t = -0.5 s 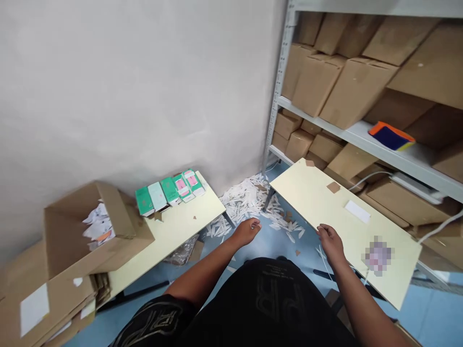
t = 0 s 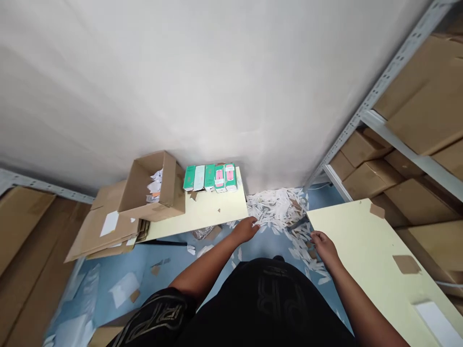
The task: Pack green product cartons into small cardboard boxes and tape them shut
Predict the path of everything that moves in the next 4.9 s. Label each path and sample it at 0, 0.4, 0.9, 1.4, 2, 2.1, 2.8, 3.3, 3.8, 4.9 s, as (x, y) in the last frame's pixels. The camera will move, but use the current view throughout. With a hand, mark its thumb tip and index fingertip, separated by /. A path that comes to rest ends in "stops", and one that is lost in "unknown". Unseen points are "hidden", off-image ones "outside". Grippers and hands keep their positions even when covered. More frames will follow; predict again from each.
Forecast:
green product carton: (231, 177) (231, 177) (228, 169) (226, 168) (226, 175) (226, 176) (247, 176) (307, 207) (374, 248) (353, 234)
left hand: (259, 226)/(258, 223) (239, 206)/(236, 204) (236, 179)/(229, 174) (236, 179)/(229, 170) unknown

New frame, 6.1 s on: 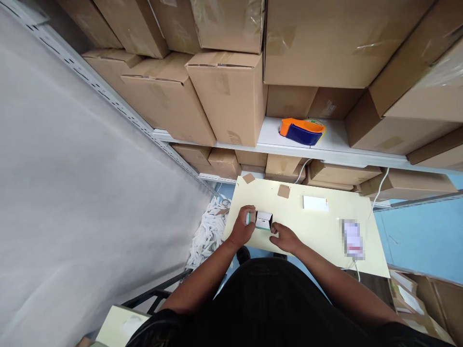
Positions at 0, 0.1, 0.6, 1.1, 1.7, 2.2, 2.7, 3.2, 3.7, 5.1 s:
green product carton: (263, 221) (265, 220) (266, 218) (265, 217) (266, 219) (265, 215) (271, 206) stops
white bottle: hidden hidden hidden (265, 217) (265, 221) (266, 216) (259, 220) (263, 231) (248, 246) (356, 271)
left hand: (252, 224)/(255, 212) (250, 222)/(252, 208) (258, 214)/(258, 212) (258, 212)/(258, 206) (265, 227)/(261, 218) (267, 222)/(264, 210) (245, 213)/(240, 196) (264, 227)/(252, 206) (248, 248)/(247, 222) (378, 283)/(350, 255)
right hand: (271, 236)/(274, 232) (274, 230)/(277, 229) (268, 222)/(272, 216) (273, 219)/(274, 221) (268, 231)/(268, 211) (265, 228)/(267, 214) (290, 224)/(290, 201) (272, 251)/(272, 228) (253, 273)/(259, 250) (384, 295)/(353, 272)

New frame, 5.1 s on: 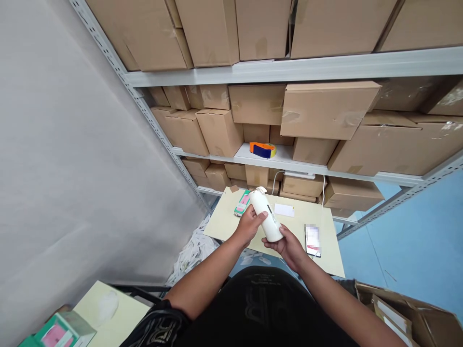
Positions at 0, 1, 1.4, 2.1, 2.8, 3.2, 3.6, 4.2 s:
white bottle: (265, 215) (259, 212) (244, 205) (251, 207) (262, 211) (261, 208) (254, 185) (240, 187)
left hand: (267, 212)/(265, 207) (258, 209)/(259, 204) (247, 204)/(247, 196) (247, 191)/(245, 192) (249, 197)/(243, 194) (248, 199)/(245, 194) (242, 202)/(238, 189) (239, 214)/(237, 202)
right hand: (278, 227)/(272, 224) (269, 222)/(265, 216) (255, 208)/(258, 202) (253, 198)/(263, 195) (263, 203)/(273, 201) (264, 199)/(274, 197) (262, 175)/(270, 176) (241, 183)/(252, 179)

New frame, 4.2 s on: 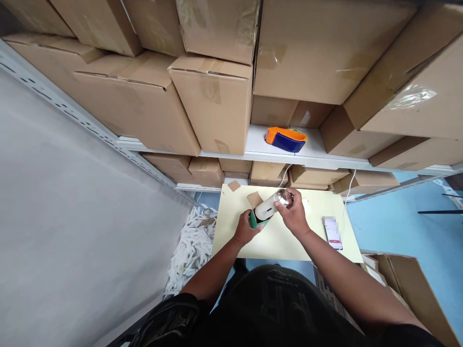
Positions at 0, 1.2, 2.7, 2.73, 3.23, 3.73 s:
green product carton: (257, 218) (258, 225) (257, 225) stops
left hand: (261, 228)/(253, 211) (256, 234)/(254, 217) (252, 236)/(257, 231) (252, 236)/(257, 231) (253, 240)/(250, 220) (252, 240)/(253, 231)
right hand: (276, 202)/(286, 190) (263, 230)/(262, 227) (263, 233)/(263, 219) (263, 232)/(263, 219) (261, 231)/(262, 226) (263, 233)/(264, 232)

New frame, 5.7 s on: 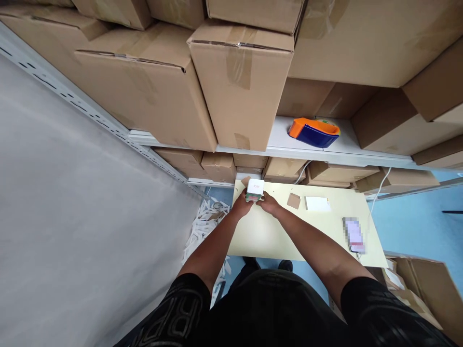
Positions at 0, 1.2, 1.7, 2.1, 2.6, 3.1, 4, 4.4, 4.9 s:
orange and blue tape dispenser: (314, 132) (314, 132) (314, 132) (314, 132) (314, 132) (311, 132) (311, 227) (317, 226) (317, 226)
left hand: (253, 201)/(251, 189) (310, 290)/(304, 275) outside/(276, 331) outside outside/(243, 345) (258, 338)/(253, 321) outside/(266, 329) outside outside
right hand: (256, 204)/(261, 192) (349, 270)/(341, 263) (329, 289)/(324, 281) (291, 323)/(286, 308) (313, 218)/(311, 207) (322, 146)/(325, 141) (319, 243)/(318, 234) (286, 296)/(282, 286) outside

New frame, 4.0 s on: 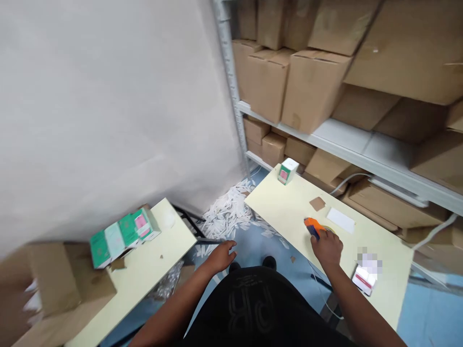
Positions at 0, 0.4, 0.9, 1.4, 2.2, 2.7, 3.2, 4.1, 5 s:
flattened cardboard box with white label: hidden outside outside outside outside outside outside outside (213, 258)
left hand: (235, 253)/(237, 245) (218, 280)/(219, 267) outside/(149, 336) outside outside outside outside outside (171, 249)/(173, 231)
right hand: (313, 235)/(318, 231) (263, 237)/(264, 235) (196, 286)/(204, 281) (134, 304)/(146, 298) outside outside outside outside/(62, 333) (267, 300)/(275, 281)

